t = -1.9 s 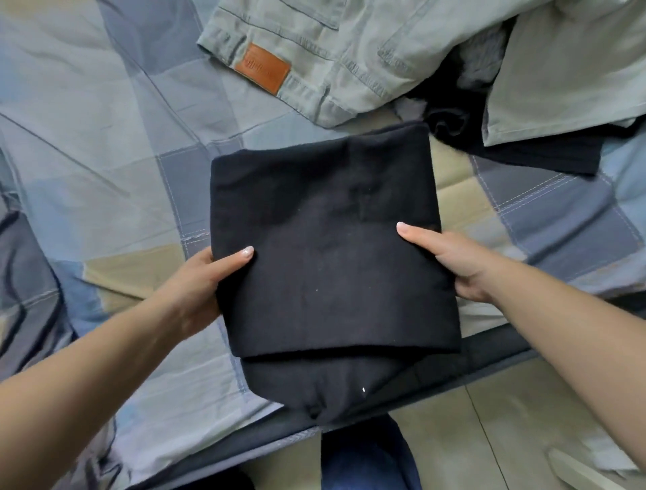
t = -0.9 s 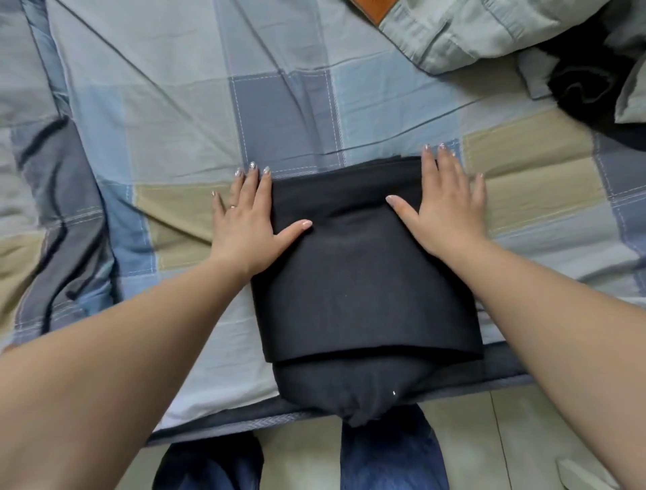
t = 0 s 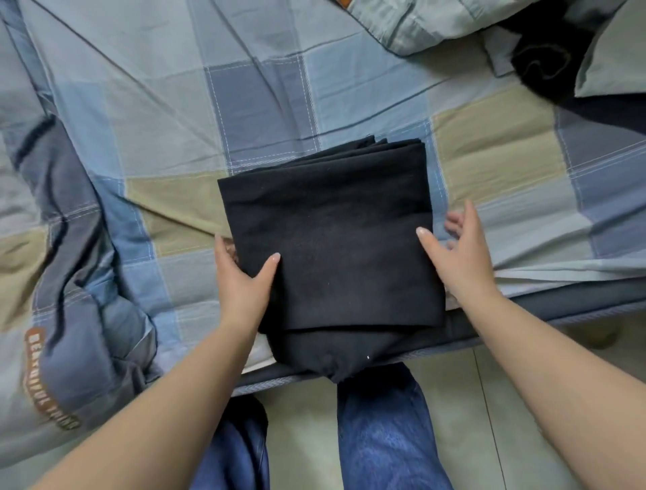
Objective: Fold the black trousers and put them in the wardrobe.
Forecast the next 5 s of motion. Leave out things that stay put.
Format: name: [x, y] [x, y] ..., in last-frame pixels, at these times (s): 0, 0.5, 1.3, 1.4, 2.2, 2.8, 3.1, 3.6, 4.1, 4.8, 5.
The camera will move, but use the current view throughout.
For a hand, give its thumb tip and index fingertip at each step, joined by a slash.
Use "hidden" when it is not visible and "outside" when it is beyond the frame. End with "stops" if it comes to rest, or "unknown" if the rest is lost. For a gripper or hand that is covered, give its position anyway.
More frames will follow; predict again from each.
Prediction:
black trousers: [338, 258] [334, 277] hidden hidden hidden outside outside outside outside outside outside
left hand: [277, 251]/[233, 230] [269, 254]/[270, 239] unknown
right hand: [418, 229]/[458, 199] [397, 259]/[395, 251] unknown

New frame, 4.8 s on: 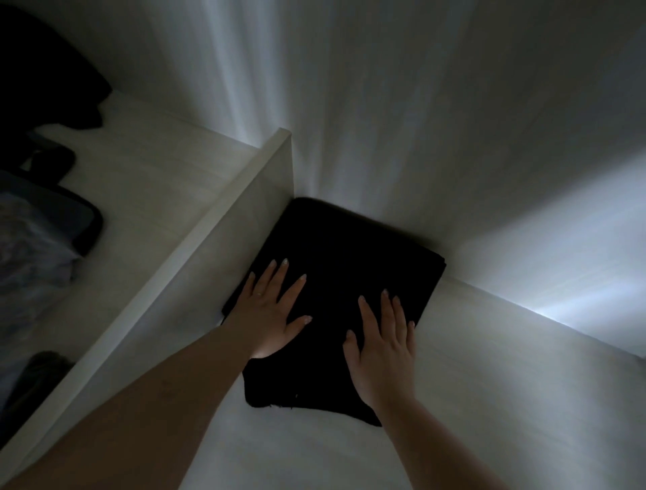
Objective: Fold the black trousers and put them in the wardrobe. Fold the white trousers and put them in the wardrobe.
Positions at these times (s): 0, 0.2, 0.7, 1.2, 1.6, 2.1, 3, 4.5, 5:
left hand: [308, 312]/[302, 269] [306, 317]/[299, 298] outside unknown
right hand: [350, 330]/[364, 294] [377, 318]/[375, 300] [325, 464]/[293, 431] unknown

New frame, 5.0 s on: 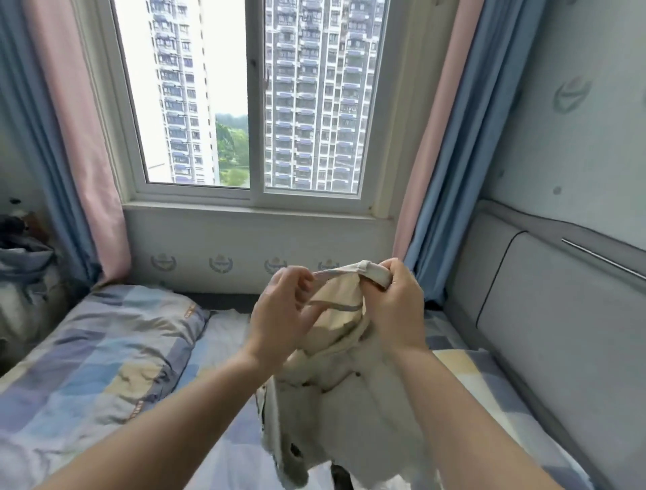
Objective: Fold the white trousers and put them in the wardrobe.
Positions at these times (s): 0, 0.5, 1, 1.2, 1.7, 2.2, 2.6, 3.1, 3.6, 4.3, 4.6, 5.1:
white trousers: [348, 404] [295, 415] [188, 440] [131, 451] [62, 455] [73, 433] [134, 408] [187, 384] [264, 243] outside outside outside
left hand: [327, 302]/[316, 281] [164, 281]/[165, 289] outside/[30, 180] outside outside outside outside unknown
right hand: [361, 272]/[374, 280] [307, 240]/[323, 227] [263, 265]/[263, 272] [191, 249]/[208, 261] [213, 297]/[214, 279] [248, 233]/[229, 232] [287, 142]/[267, 135] [359, 33]/[337, 9] outside [29, 350]/[14, 353] outside outside

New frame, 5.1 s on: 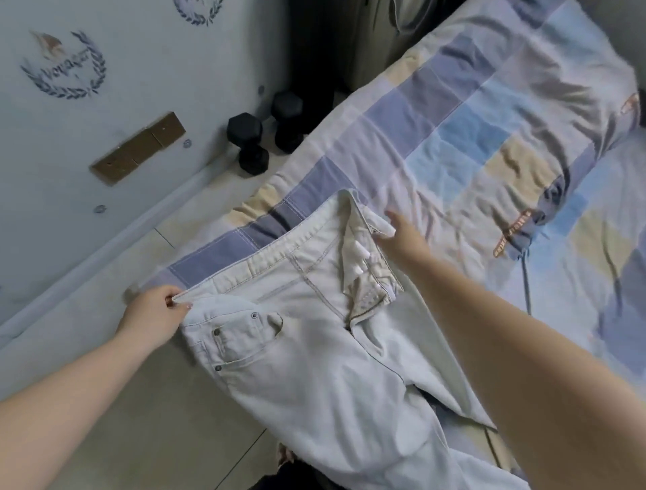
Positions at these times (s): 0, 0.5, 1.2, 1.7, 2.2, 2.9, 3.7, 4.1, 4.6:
white trousers: [368, 394] [371, 394] [360, 385] [370, 368] [377, 351] [377, 351] [462, 368] [507, 381] [487, 407]
left hand: [187, 305]/[186, 302] [274, 295]/[248, 309] [282, 288]/[296, 261] [267, 273]/[281, 260] [441, 362]/[453, 358] outside outside outside outside
right hand: [373, 233]/[386, 212] [370, 296]/[378, 293] [362, 283]/[360, 280] [307, 297]/[311, 276] [474, 386]/[467, 368] outside outside outside outside

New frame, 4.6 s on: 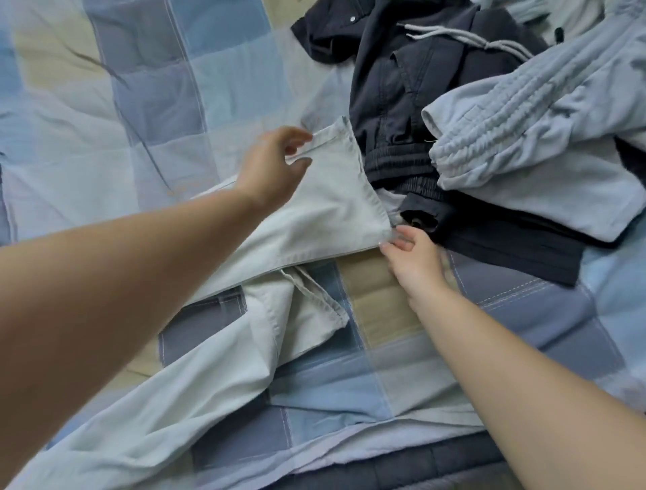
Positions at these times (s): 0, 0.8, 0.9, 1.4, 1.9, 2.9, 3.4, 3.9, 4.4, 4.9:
white trousers: [242, 278] [194, 407] [194, 410] [250, 353] [238, 366] [104, 409] [29, 414] [74, 416] [4, 486] outside
left hand: [307, 158]/[309, 141] [273, 275]/[273, 265] [272, 266]/[286, 261] [321, 279]/[319, 244] [299, 286]/[307, 266] [8, 434]/[22, 418] outside outside/[91, 484] outside outside
right hand: [380, 241]/[392, 226] [385, 342]/[376, 332] [402, 349]/[395, 345] [417, 370]/[417, 366] [449, 367]/[442, 363] [160, 375]/[167, 365] outside outside/[177, 489] outside outside

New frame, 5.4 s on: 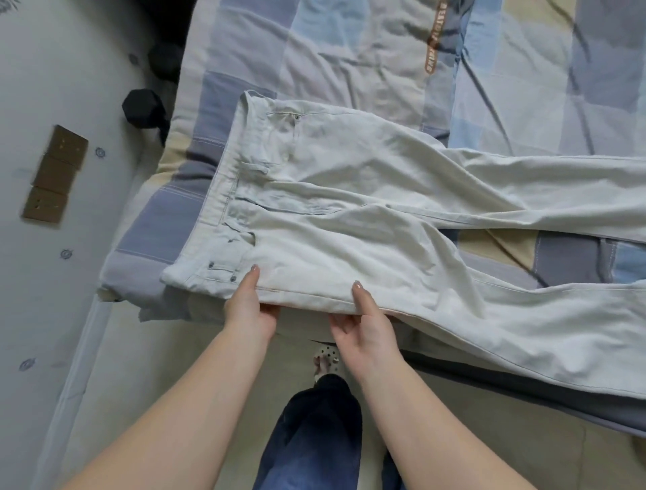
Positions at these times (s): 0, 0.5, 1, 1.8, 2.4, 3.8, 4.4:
white trousers: [414, 232] [382, 151] [368, 173] [497, 179] [595, 230] outside outside
left hand: [263, 264]/[260, 266] [249, 141]/[242, 140] [294, 93]/[285, 101] [553, 230]/[559, 223] outside outside outside
right hand: [346, 286]/[343, 287] [395, 150]/[386, 146] [366, 90]/[368, 107] outside outside outside outside

